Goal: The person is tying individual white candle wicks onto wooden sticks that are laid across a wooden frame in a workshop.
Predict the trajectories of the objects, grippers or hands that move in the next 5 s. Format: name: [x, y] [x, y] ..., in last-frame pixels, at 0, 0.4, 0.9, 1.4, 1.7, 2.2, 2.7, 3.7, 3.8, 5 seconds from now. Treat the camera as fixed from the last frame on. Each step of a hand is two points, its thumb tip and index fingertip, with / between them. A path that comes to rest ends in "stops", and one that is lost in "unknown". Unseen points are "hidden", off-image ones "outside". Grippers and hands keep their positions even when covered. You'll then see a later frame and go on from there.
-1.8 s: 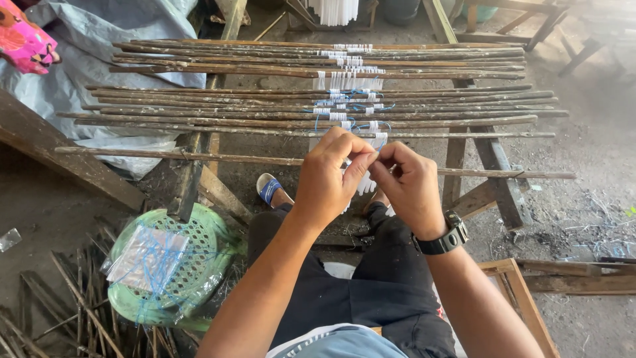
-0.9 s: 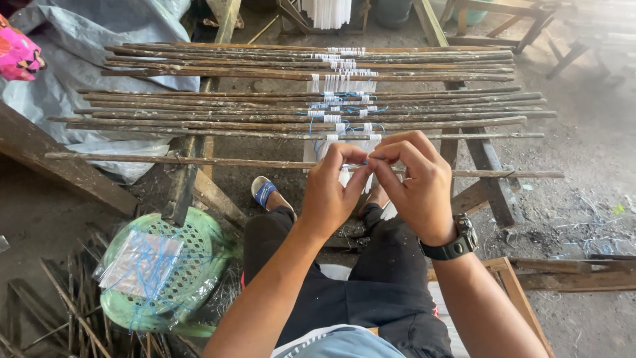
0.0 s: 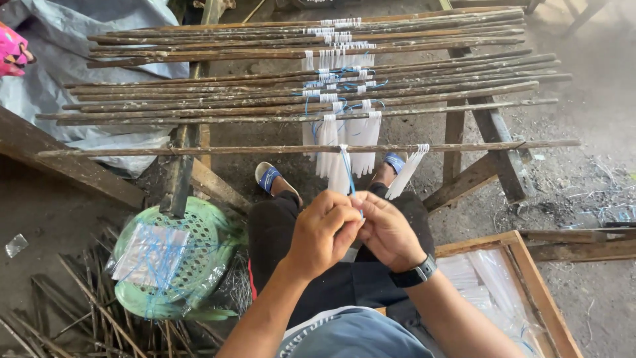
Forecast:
blue plastic string: [351, 181] [375, 172] [383, 173] [374, 163] [368, 163] [367, 163] [369, 162] [368, 141] [367, 146] [317, 168]
left hand: [358, 216]/[357, 222] [372, 166]/[370, 167] [382, 164]/[380, 164] [370, 159]/[371, 168] [364, 153]/[366, 166] [362, 152]/[365, 162] [360, 163]/[368, 153] [366, 142]/[364, 127] [360, 152]/[357, 150] [313, 192]/[295, 192]
right hand: [357, 198]/[350, 201] [375, 176]/[376, 179] [386, 174]/[385, 177] [376, 158]/[375, 160] [370, 160]/[377, 158] [367, 161]/[373, 158] [373, 158]/[378, 162] [371, 138]/[371, 134] [370, 137]/[371, 135] [422, 141]/[426, 144]

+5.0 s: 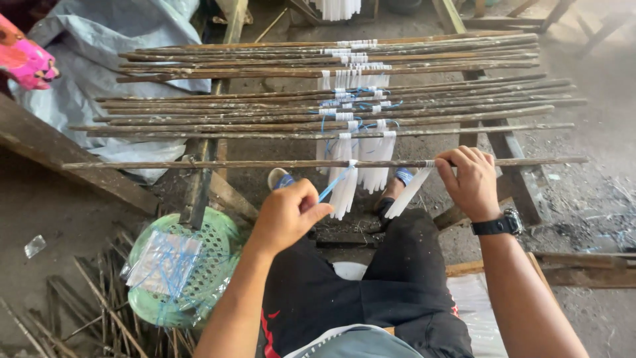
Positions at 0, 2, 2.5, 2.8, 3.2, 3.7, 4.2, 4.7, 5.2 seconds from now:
blue plastic string: hidden [152, 269] [162, 260] [140, 262] [259, 243] [371, 252] [375, 255] [367, 244] [364, 281]
left hand: [328, 208]/[310, 208] [170, 274]/[169, 275] [179, 262]/[179, 264] [142, 254]/[142, 252] [250, 252]/[252, 256] [368, 266]/[364, 268] [371, 268]/[367, 268] [363, 266]/[360, 266] [347, 259]/[346, 262]

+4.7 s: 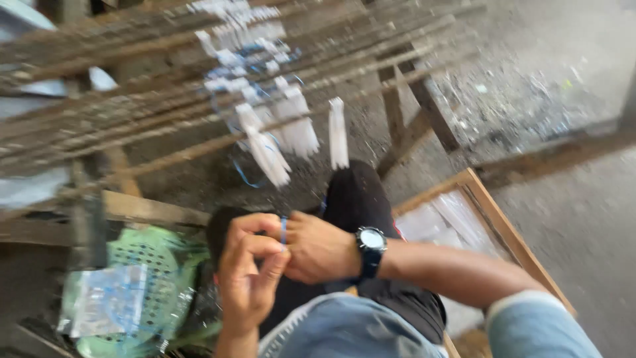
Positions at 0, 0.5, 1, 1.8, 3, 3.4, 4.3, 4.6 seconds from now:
blue plastic string: [283, 232] [289, 272] [239, 252] [261, 248] [183, 158] [192, 140] [175, 144] [166, 132]
left hand: [283, 257]/[285, 255] [256, 259]/[259, 262] [141, 265]/[151, 267] [125, 292]/[139, 285] [255, 86]/[253, 88] [239, 89]/[238, 91] [239, 96]/[236, 101] [232, 91]/[230, 95]
right hand: [276, 267]/[281, 262] [320, 261]/[317, 263] [338, 238]/[336, 240] [345, 216]/[349, 225] [299, 90]/[304, 86] [307, 94]/[306, 86] [283, 101]/[302, 102] [279, 98]/[304, 98]

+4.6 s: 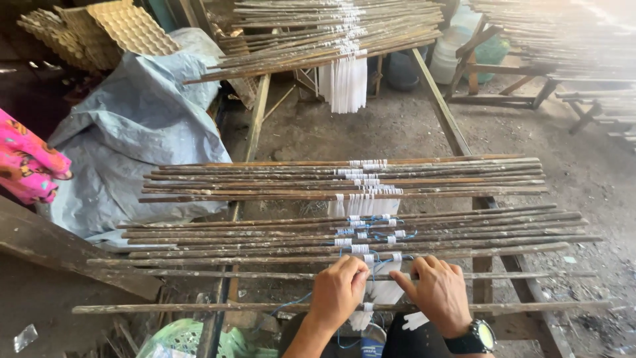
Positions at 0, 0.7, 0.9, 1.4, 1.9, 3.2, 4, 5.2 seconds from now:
blue plastic string: [303, 296] [304, 300] [305, 299] [304, 297] [390, 264] [334, 292] stops
left hand: [363, 271]/[361, 276] [365, 274]/[363, 278] [368, 275]/[364, 278] [369, 275]/[365, 276] [389, 270]/[379, 273] [394, 278]/[388, 285] [399, 285]/[392, 290] [401, 283]/[394, 287]
right hand: [392, 275]/[413, 279] [408, 269]/[411, 279] [408, 270]/[411, 276] [406, 279]/[417, 285] [413, 278]/[418, 279] [411, 279]/[414, 285] [413, 279]/[413, 284] [412, 284]/[414, 284]

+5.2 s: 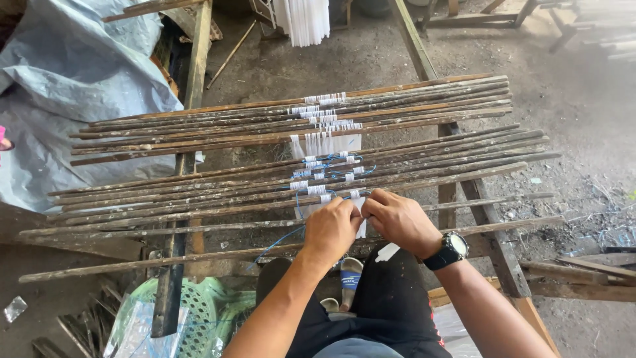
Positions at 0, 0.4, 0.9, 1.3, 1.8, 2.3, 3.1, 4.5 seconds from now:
blue plastic string: [296, 231] [295, 231] [292, 229] [363, 214] [376, 211] [383, 211] [376, 200] [384, 215]
left hand: [360, 217]/[353, 222] [358, 219]/[353, 219] [352, 221]/[349, 213] [311, 203]/[307, 208] [384, 194]/[381, 193] [338, 218]/[333, 214] [374, 209]/[372, 210] [363, 213]/[360, 215]
right hand: [371, 217]/[372, 217] [375, 211]/[376, 208] [368, 214]/[375, 212] [406, 193]/[410, 192] [407, 192]/[414, 194] [412, 200]/[420, 200] [382, 205]/[382, 196] [370, 205]/[372, 207]

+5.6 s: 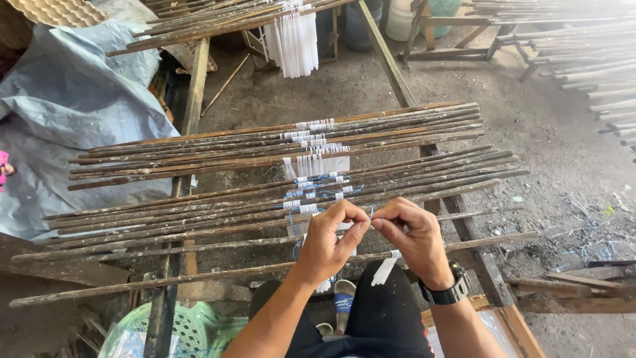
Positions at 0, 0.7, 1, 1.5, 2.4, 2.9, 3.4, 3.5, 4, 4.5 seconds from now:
blue plastic string: [371, 213] [372, 223] [372, 224] [362, 228] [357, 248] [362, 259] [383, 259] [384, 258] [386, 256] [378, 255]
left hand: [369, 222]/[367, 226] [375, 225]/[375, 226] [374, 223]/[375, 226] [377, 228]/[371, 220] [365, 266]/[365, 266] [358, 275]/[358, 277] [382, 253]/[378, 256] [384, 253]/[379, 256] [385, 251]/[382, 252] [376, 247]/[375, 254]
right hand: [371, 218]/[372, 222] [377, 220]/[377, 220] [376, 221]/[377, 219] [382, 220]/[386, 228] [379, 266]/[367, 273] [376, 268]/[374, 271] [389, 264]/[388, 269] [392, 262]/[390, 268] [393, 260]/[392, 265] [386, 258]/[382, 256]

